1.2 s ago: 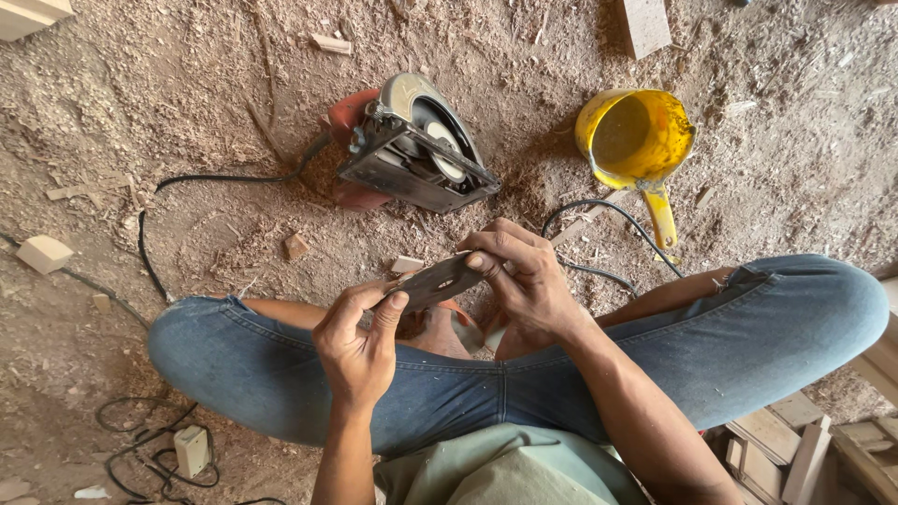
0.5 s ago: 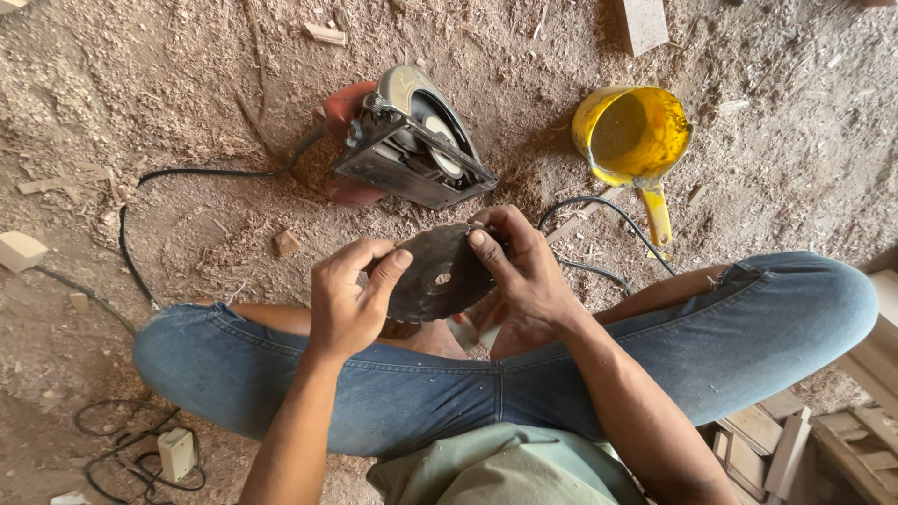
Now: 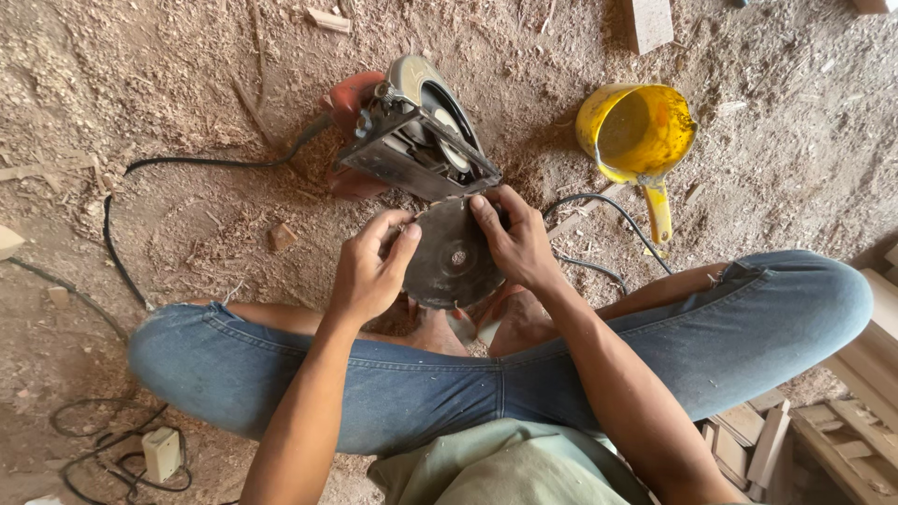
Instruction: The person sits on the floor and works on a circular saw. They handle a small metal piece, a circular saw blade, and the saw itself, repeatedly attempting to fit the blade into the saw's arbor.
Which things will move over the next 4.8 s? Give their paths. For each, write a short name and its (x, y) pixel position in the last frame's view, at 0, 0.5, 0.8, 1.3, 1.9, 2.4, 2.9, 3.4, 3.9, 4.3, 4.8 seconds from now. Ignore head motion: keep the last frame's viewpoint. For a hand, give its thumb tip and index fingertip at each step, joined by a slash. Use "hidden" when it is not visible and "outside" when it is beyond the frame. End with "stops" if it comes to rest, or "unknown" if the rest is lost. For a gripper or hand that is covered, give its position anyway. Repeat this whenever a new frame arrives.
dark round saw blade: (455, 254) (453, 230) (453, 230) (455, 231) (458, 232) (459, 232) (452, 235) (444, 234) stops
left hand: (415, 229)/(416, 226) (414, 192)/(411, 194) (414, 191)/(410, 193) (417, 190)/(413, 194) (418, 193)/(414, 196) (417, 192)/(414, 196) (412, 195)/(409, 196) stops
right hand: (476, 202)/(479, 204) (475, 179)/(479, 187) (475, 178)/(479, 190) (476, 179)/(480, 190) (473, 179)/(481, 187) (474, 179)/(481, 185) (474, 197)/(482, 190) (467, 187)/(475, 189) (463, 177)/(472, 190) stops

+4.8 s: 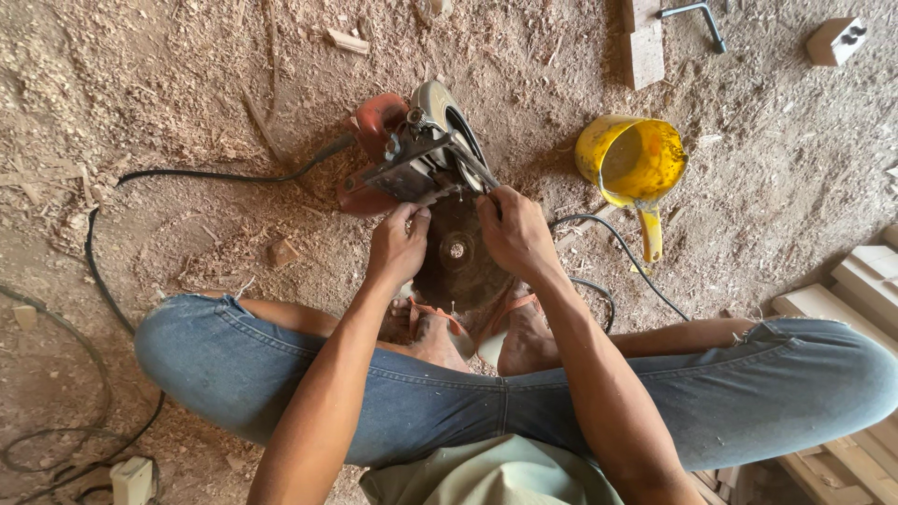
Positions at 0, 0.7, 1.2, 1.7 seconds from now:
dark round saw blade: (456, 250) (457, 250) (458, 251) (463, 269)
left hand: (425, 209)/(426, 210) (426, 211)/(429, 214) (427, 211)/(431, 216) (428, 228)/(426, 231)
right hand: (481, 198)/(489, 213) (481, 199)/(488, 214) (480, 199)/(489, 214) (490, 225)/(494, 225)

